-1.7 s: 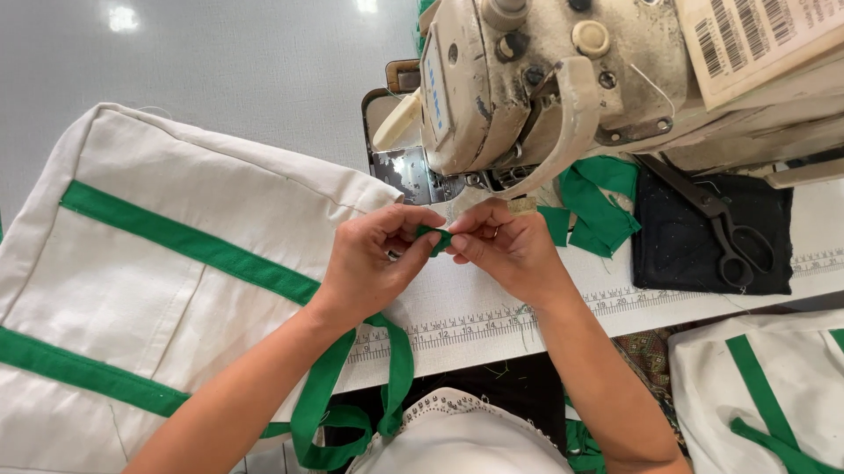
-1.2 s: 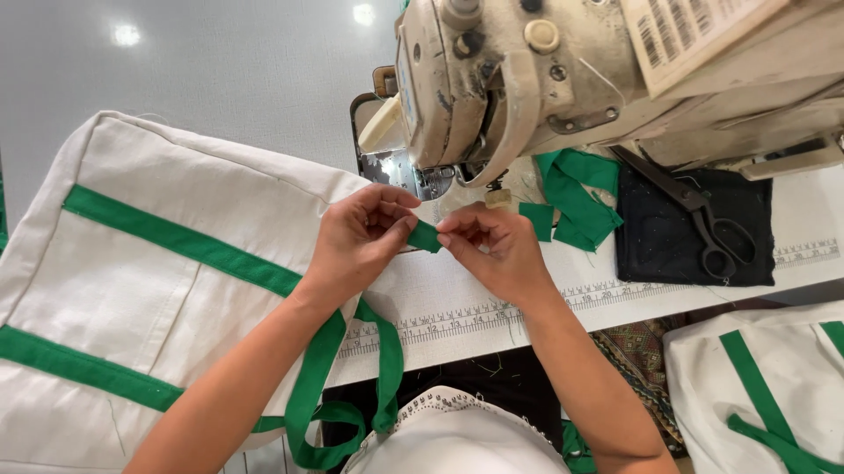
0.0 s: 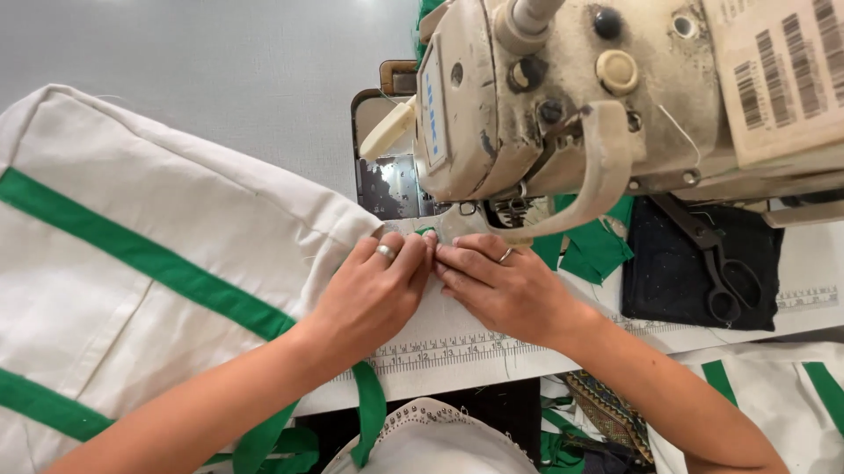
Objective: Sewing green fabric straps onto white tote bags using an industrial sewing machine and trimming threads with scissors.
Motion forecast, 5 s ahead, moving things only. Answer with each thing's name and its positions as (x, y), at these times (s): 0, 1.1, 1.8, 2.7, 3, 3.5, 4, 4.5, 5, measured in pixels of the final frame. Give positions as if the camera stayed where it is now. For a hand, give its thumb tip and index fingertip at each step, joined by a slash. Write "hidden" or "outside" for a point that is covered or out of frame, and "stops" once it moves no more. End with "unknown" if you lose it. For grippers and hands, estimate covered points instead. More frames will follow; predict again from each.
small green fabric piece: (425, 237) (414, 193) (417, 210) (413, 207) (412, 199) (411, 200) (413, 193) (411, 185) (409, 180)
left hand: (418, 262)/(428, 242) (410, 235)/(419, 199) (409, 186)/(398, 184) (389, 165)/(399, 151) (420, 247)/(434, 228) (409, 247)/(422, 225) (405, 245)/(424, 219) (405, 247)/(424, 209) (401, 235)/(420, 208)
right hand: (437, 283)/(435, 272) (437, 244)/(410, 209) (439, 251)/(411, 217) (430, 256)/(409, 225) (437, 252)/(424, 227) (434, 253)/(418, 222) (434, 249)/(415, 214) (436, 245)/(412, 211) (435, 243)/(411, 203)

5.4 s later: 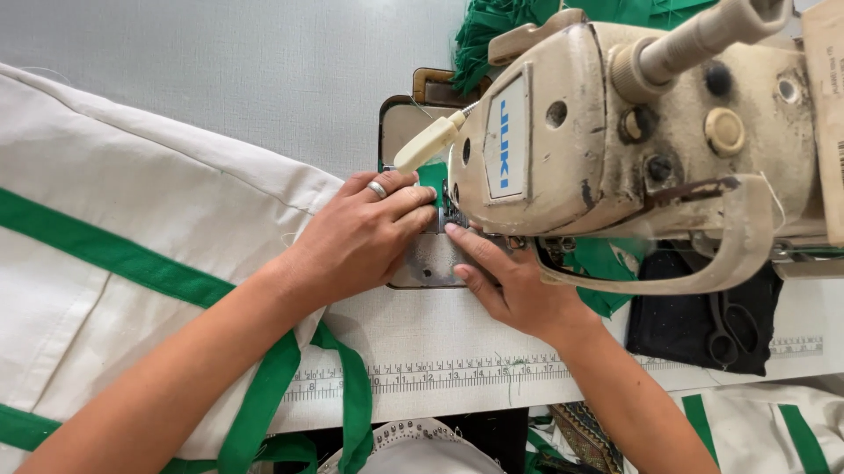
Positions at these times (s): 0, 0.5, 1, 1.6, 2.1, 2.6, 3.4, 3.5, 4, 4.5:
small green fabric piece: hidden hidden (585, 285) (474, 291) (464, 280) (464, 283) (464, 278) (466, 274) (463, 265) (459, 268)
left hand: (416, 233)/(439, 208) (419, 231)/(438, 198) (419, 243)/(433, 218) (470, 312)/(469, 274) (448, 279)/(449, 272) (447, 276)/(451, 260) (442, 268)/(449, 260) (441, 265)/(448, 258) (445, 274)/(452, 259) (444, 276)/(454, 262)
right hand: (458, 266)/(443, 232) (527, 239)/(538, 240) (564, 259)/(571, 254) (472, 285)/(479, 263) (479, 281)/(477, 240) (482, 269)/(477, 254) (491, 258)/(480, 240) (493, 261)/(477, 234) (485, 267)/(479, 236) (484, 263)/(481, 245)

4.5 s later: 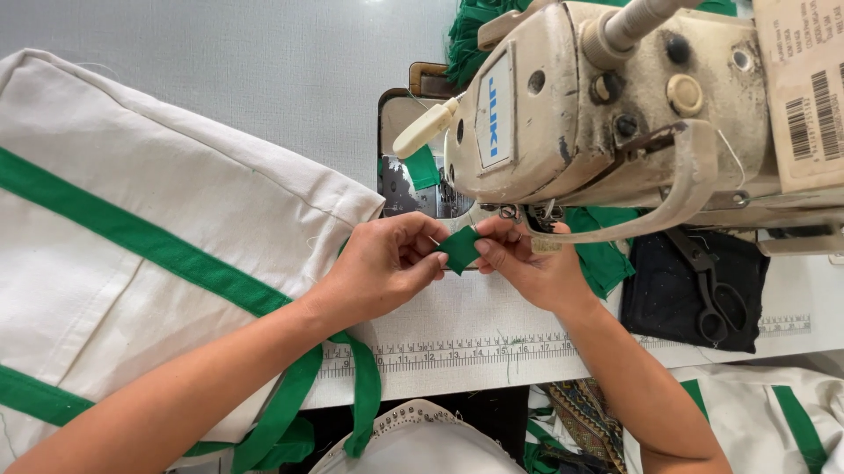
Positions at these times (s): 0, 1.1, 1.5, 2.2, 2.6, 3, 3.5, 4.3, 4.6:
small green fabric piece: (459, 249) (454, 260) (453, 259) (450, 256) (447, 252) (446, 230) (456, 248) (456, 246) (452, 242)
left hand: (445, 258)/(454, 246) (439, 251)/(448, 245) (435, 247)/(446, 239) (438, 237)/(446, 233) (441, 226)/(448, 226) (453, 249)/(455, 227) (456, 274)/(464, 249) (450, 282)/(467, 254) (446, 282)/(464, 254)
right hand: (482, 249)/(479, 232) (472, 257)/(471, 241) (473, 253)/(471, 243) (468, 264)/(468, 258) (470, 249)/(464, 257) (465, 260)/(458, 250) (473, 231)/(464, 227) (479, 240)/(473, 236) (490, 236)/(468, 233)

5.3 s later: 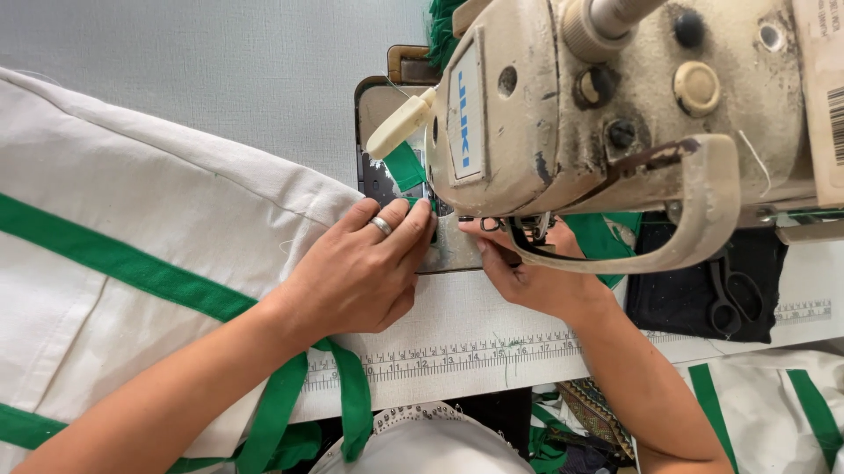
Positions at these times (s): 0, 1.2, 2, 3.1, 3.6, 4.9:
small green fabric piece: (419, 208) (421, 190) (416, 193) (412, 169) (411, 156) (410, 159)
left hand: (416, 277)/(428, 224) (414, 277)/(431, 206) (408, 284)/(426, 225) (407, 269)/(423, 206) (402, 251)/(417, 187) (433, 281)/(437, 272)
right hand: (484, 237)/(459, 226) (465, 243)/(439, 228) (447, 237)/(409, 208) (457, 237)/(410, 201) (517, 228)/(498, 202) (525, 313)/(519, 317)

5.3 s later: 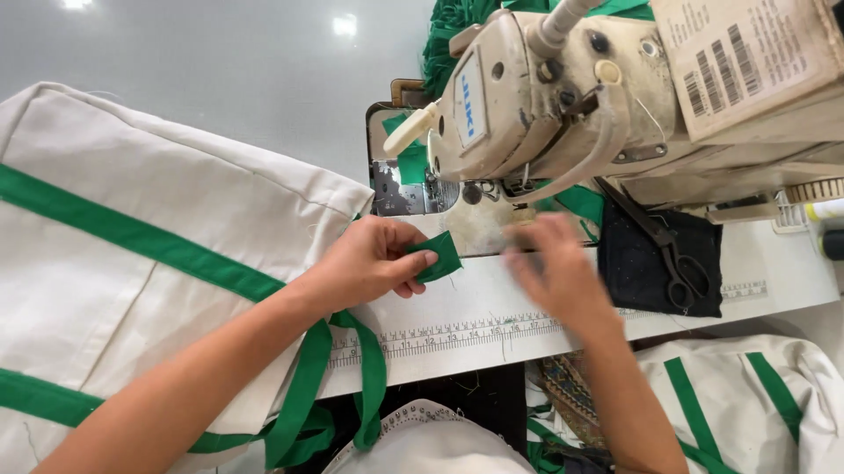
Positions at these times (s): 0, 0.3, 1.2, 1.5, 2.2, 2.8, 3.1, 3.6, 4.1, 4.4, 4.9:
small green fabric piece: (437, 257) (437, 270) (446, 242) (446, 237) (442, 232) (435, 238) (436, 237) (437, 249) stops
left hand: (430, 261)/(434, 264) (430, 270)/(431, 274) (434, 235)/(438, 239) (433, 246)/(435, 236) (425, 234)/(429, 224) (421, 218)/(432, 223) (430, 239)/(434, 230) (429, 237)/(431, 225) (424, 235)/(429, 229) (420, 242)/(424, 234) (423, 243)/(425, 233)
right hand: (513, 251)/(520, 231) (448, 269)/(447, 233) (464, 238)/(461, 225) (468, 237)/(465, 228) (466, 232)/(459, 225) (458, 237)/(451, 224) (455, 234)/(450, 222) (452, 243)/(451, 231) (451, 237)/(443, 223) (450, 233)/(445, 222) (451, 231)/(444, 216)

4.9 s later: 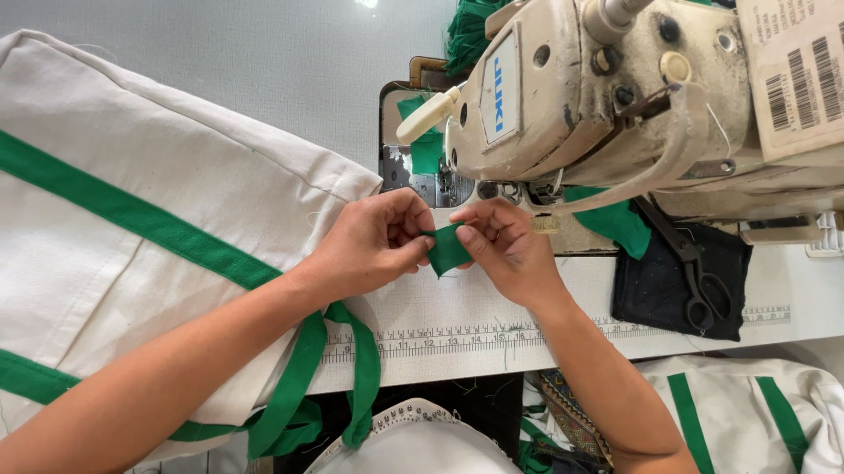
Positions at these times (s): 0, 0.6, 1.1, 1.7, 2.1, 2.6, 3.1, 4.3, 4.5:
small green fabric piece: (447, 249) (442, 255) (444, 248) (447, 252) (437, 245) (430, 248) (436, 199) (437, 185) (432, 185)
left hand: (430, 244)/(434, 234) (435, 241)/(440, 234) (428, 234)/(440, 224) (435, 235)/(443, 224) (431, 216)/(442, 212) (434, 208)/(429, 213) (449, 231)/(451, 207) (440, 238)/(443, 193) (440, 241)/(441, 207)
right hand: (462, 231)/(456, 215) (451, 256)/(457, 223) (463, 241)/(462, 226) (470, 251)/(466, 238) (471, 248)/(454, 240) (449, 251)/(439, 254) (447, 249)/(439, 233) (446, 244)/(431, 213) (450, 243)/(435, 215)

